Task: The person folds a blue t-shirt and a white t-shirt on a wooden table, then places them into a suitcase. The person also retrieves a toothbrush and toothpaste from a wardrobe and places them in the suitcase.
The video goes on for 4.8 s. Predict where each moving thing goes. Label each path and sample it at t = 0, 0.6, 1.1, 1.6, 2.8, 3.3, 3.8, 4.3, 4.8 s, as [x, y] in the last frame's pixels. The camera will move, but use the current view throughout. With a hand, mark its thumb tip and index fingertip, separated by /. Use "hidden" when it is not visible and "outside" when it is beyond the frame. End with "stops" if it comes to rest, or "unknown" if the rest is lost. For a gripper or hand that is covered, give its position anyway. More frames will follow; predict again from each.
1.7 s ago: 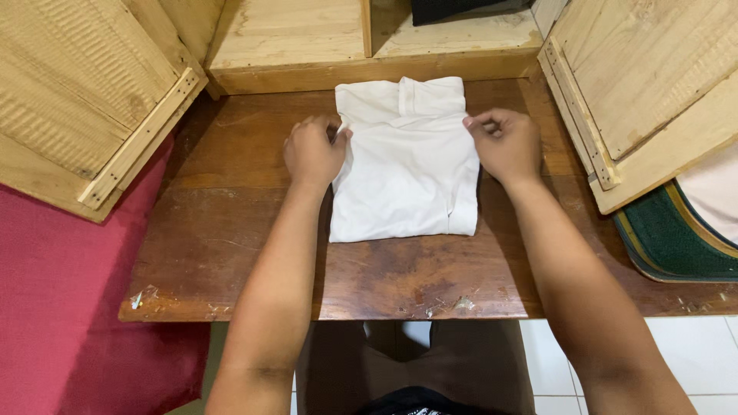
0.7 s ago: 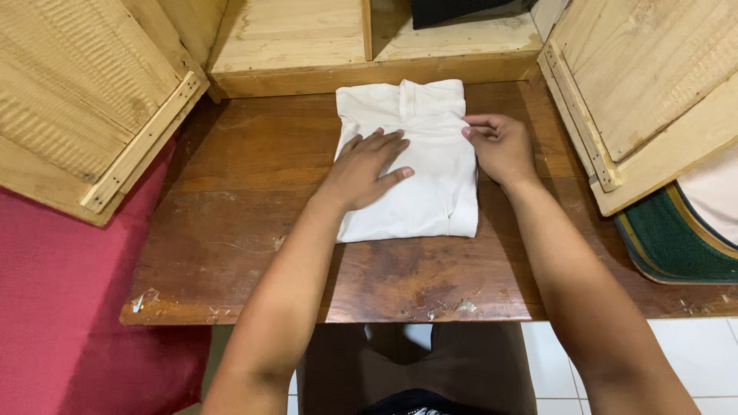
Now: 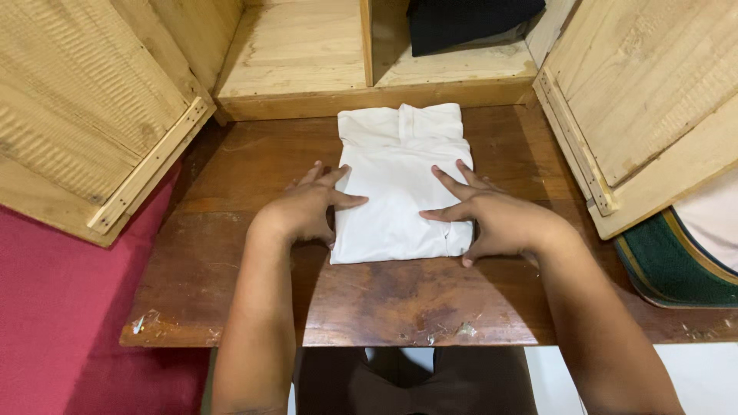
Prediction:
left hand: [325, 247]/[366, 203] [381, 281]/[392, 231] [368, 219]/[376, 196] [351, 193]/[361, 175] [344, 157]/[338, 140] [349, 166]/[325, 131] [403, 197]/[401, 159] [400, 203]/[362, 166] [409, 199]/[390, 164]
right hand: [469, 267]/[421, 218] [460, 262]/[463, 230] [469, 177]/[470, 181] [466, 242]/[452, 177] [481, 149]/[492, 116] [467, 195]/[476, 137] [417, 220]/[415, 174] [424, 195]/[443, 161] [421, 216]/[434, 166]

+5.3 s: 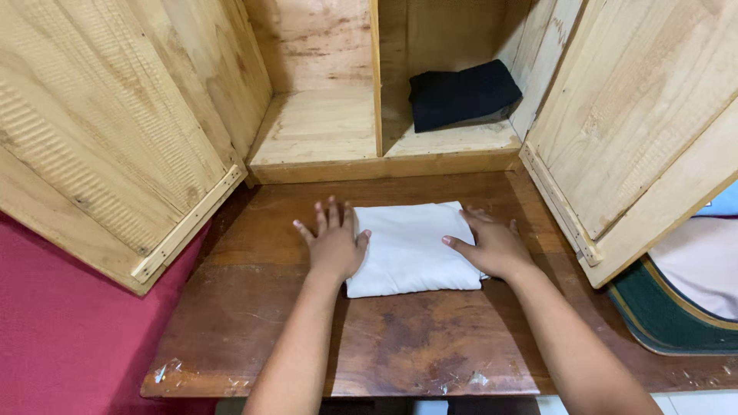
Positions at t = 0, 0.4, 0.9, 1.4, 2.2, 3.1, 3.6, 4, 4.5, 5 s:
white t-shirt: [411, 249] [406, 251] [408, 250] [408, 253] [416, 247] [416, 241] [414, 218] [405, 170] [402, 127] [457, 104]
left hand: [374, 230]/[356, 200] [416, 281]/[406, 226] [377, 267]/[339, 207] [391, 249]/[350, 257] [382, 224]/[365, 217] [373, 214]/[366, 209] [367, 194]/[363, 187] [359, 144]/[356, 142] [329, 76]/[329, 80] [362, 34]/[355, 47]
right hand: [443, 241]/[461, 207] [428, 301]/[422, 227] [445, 265]/[455, 211] [431, 252]/[467, 243] [449, 238]/[448, 226] [459, 217]/[460, 209] [455, 187]/[444, 182] [447, 134]/[438, 135] [480, 87]/[463, 104] [558, 50]/[531, 90]

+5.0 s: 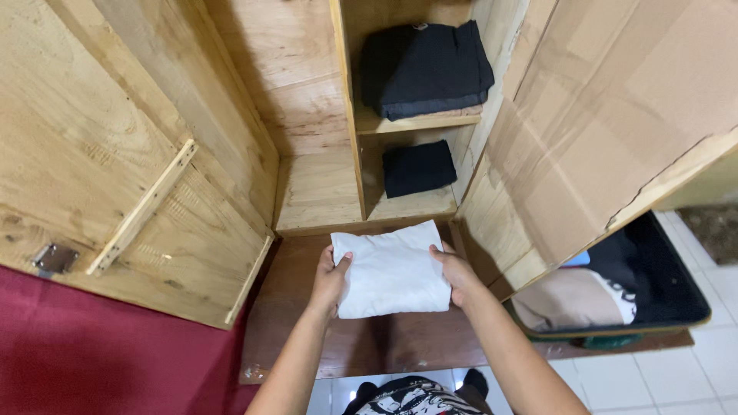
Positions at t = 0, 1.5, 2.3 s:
white t-shirt: [391, 272] [423, 283] [552, 383]
left hand: [350, 254]/[347, 246] [380, 278]/[372, 270] [503, 399]/[482, 386]
right hand: [430, 247]/[428, 243] [460, 250]/[453, 241] [587, 332]/[559, 323]

